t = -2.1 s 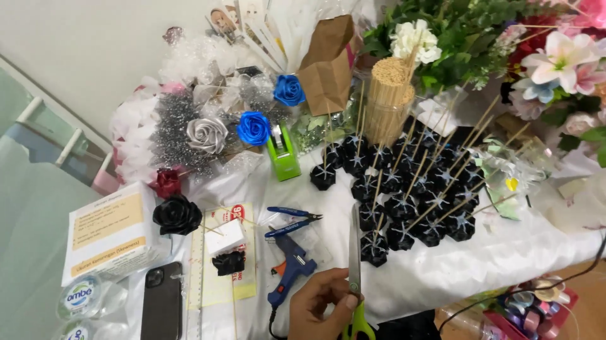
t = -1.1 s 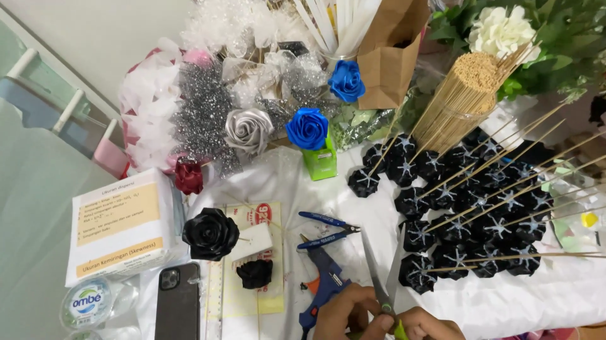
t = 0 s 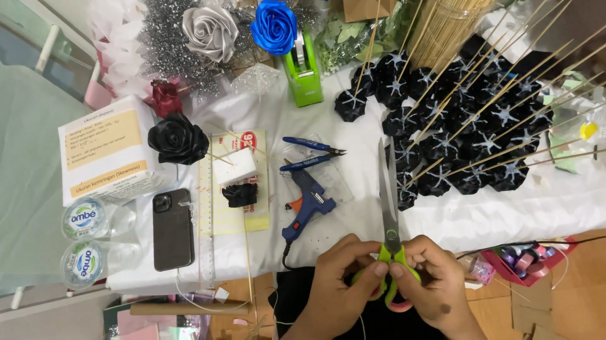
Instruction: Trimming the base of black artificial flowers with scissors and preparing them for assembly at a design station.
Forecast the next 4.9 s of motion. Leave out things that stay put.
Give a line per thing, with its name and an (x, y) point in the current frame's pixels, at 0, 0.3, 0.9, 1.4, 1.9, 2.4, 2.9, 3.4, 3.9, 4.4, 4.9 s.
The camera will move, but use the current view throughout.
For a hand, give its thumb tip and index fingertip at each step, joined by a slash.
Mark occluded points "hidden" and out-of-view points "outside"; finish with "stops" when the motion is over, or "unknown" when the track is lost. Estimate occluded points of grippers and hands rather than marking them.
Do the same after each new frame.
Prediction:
green-handled scissors: (391, 234) (393, 231) (424, 252) (399, 256) (354, 271) (371, 264) (366, 279) (355, 283) (353, 289) (358, 290) (361, 286)
black rose on a wooden skewer: (240, 195) (240, 195) (240, 195) (240, 195) (230, 208) (248, 214) (257, 218) (260, 226) (263, 231) (277, 240) (287, 235)
left hand: (382, 262)/(386, 251) (382, 260)/(388, 247) (396, 275)/(395, 257) (263, 224)/(262, 224) (248, 238)/(252, 237) (263, 252)/(266, 266) (278, 259)/(281, 265) (285, 263)/(282, 270) (287, 270)/(287, 278) (298, 281)/(303, 288) (309, 273)/(310, 283)
right hand: (394, 263)/(400, 268) (393, 261)/(398, 266) (415, 298)/(402, 262) (377, 297)/(378, 260) (361, 332)/(354, 263) (373, 310)/(375, 259) (370, 334)/(367, 267) (354, 321)/(362, 278) (349, 322)/(382, 333) (352, 322)/(387, 333) (361, 306)/(383, 314)

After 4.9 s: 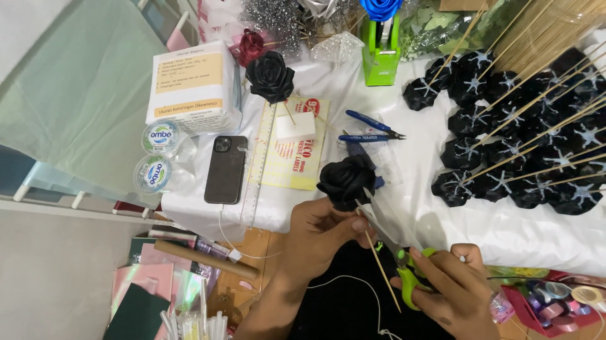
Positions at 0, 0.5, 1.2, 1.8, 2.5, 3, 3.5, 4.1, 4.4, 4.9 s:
green-handled scissors: (401, 254) (406, 254) (404, 253) (410, 247) (411, 246) (416, 246) (418, 245) (418, 247) (420, 251) (420, 255)
black rose on a wooden skewer: (347, 183) (359, 190) (370, 192) (374, 191) (377, 193) (386, 197) (388, 199) (390, 200) (394, 206) (393, 209)
left hand: (365, 219)/(362, 230) (375, 225)/(361, 241) (382, 233)/(381, 238) (383, 235)/(381, 238) (385, 235)/(383, 237) (391, 239)/(389, 242) (393, 242)/(386, 245) (397, 242)/(387, 246) (400, 248)/(384, 254) (400, 250)/(381, 257)
right hand: (395, 273)/(419, 283) (394, 274)/(426, 293) (400, 263)/(429, 286) (399, 258)/(418, 271) (396, 262)/(420, 277) (410, 254)/(435, 244) (407, 258)/(438, 244) (406, 268)/(439, 246) (402, 277)/(440, 245) (400, 280)/(438, 247)

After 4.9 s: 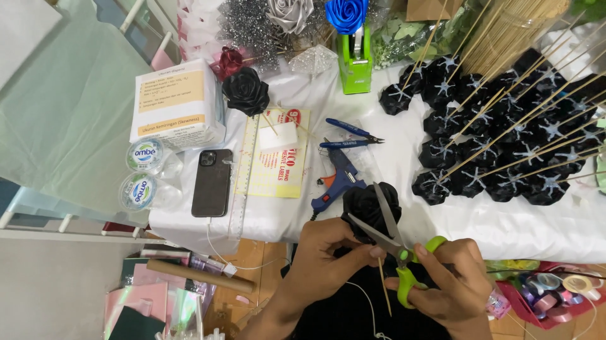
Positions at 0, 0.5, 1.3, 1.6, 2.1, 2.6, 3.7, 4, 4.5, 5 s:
green-handled scissors: (403, 254) (404, 254) (407, 249) (401, 251) (401, 245) (402, 243) (401, 245) (401, 245) (403, 247) (437, 250)
black rose on a wooden skewer: (371, 211) (372, 211) (366, 205) (363, 203) (369, 201) (367, 202) (368, 205) (368, 206) (370, 208) (358, 200)
left hand: (381, 250)/(363, 258) (380, 249)/(366, 257) (377, 245)/(367, 253) (371, 240)/(353, 251) (379, 241)/(379, 244) (378, 242)/(371, 245) (378, 244)/(364, 251) (378, 244)/(354, 253) (379, 245)/(354, 254) (371, 236)/(370, 241)
right hand: (387, 280)/(419, 245) (387, 278)/(420, 246) (387, 275)/(423, 238) (385, 274)/(419, 237) (388, 265)/(420, 235) (391, 259)/(423, 231) (388, 267)/(417, 234) (390, 268)/(419, 239) (388, 272)/(421, 237) (399, 289)/(435, 232)

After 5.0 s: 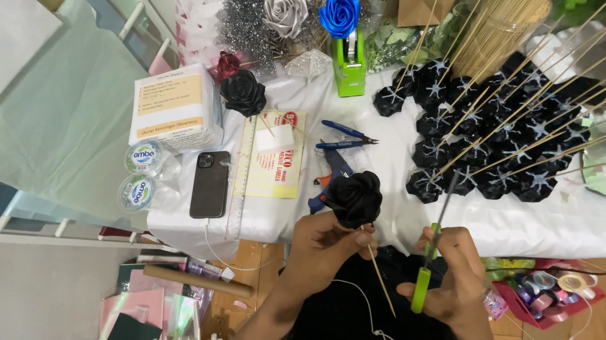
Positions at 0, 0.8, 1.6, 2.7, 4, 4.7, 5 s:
green-handled scissors: (432, 247) (461, 242) (405, 235) (381, 229) (394, 228) (381, 235) (382, 235)
black rose on a wooden skewer: (354, 199) (368, 207) (328, 186) (338, 191) (331, 190) (345, 197) (347, 199)
left hand: (368, 233)/(367, 238) (377, 238)/(370, 243) (342, 219)/(348, 219) (349, 229)/(352, 231) (344, 228)/(349, 228) (354, 237)/(355, 234) (357, 237)/(356, 238)
right hand: (396, 286)/(430, 230) (395, 236)/(466, 197) (374, 263)/(408, 215) (380, 241)/(394, 219) (378, 258)/(397, 223) (370, 257)/(393, 223) (368, 263)/(394, 222)

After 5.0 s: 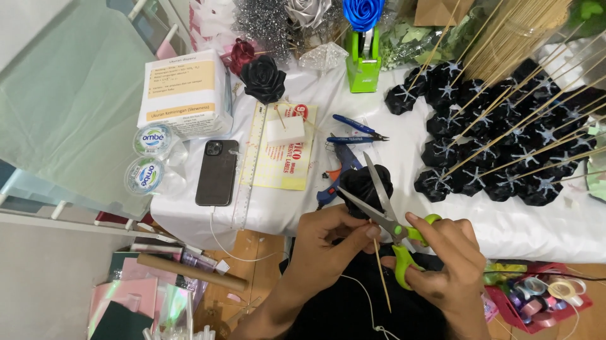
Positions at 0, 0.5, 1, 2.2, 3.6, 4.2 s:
green-handled scissors: (397, 229) (398, 229) (441, 238) (396, 231) (391, 237) (391, 232)
black rose on a wooden skewer: (365, 191) (366, 193) (360, 190) (351, 191) (341, 187) (349, 192)
left hand: (375, 229)/(373, 230) (375, 231)/(372, 233) (370, 228)/(369, 230) (372, 231)/(362, 231) (359, 223)/(351, 225) (367, 230)/(355, 234)
right hand: (381, 257)/(409, 217) (382, 257)/(409, 218) (403, 270)/(432, 220) (387, 251)/(415, 220) (374, 265)/(397, 227) (373, 250)/(397, 234)

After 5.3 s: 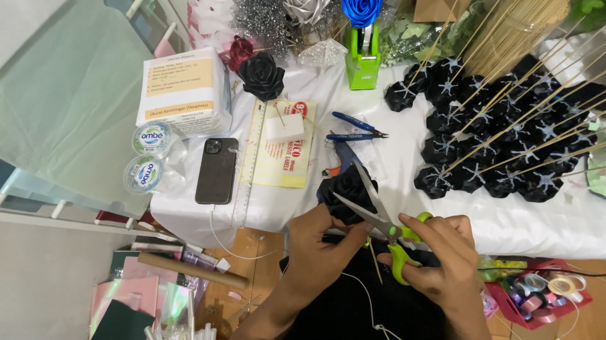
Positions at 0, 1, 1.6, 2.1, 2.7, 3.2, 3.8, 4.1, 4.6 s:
right hand: (378, 253)/(404, 218) (375, 260)/(403, 224) (375, 261)/(405, 221) (377, 261)/(408, 222) (376, 257)/(408, 216) (375, 257)/(414, 209) (377, 255)/(408, 215) stops

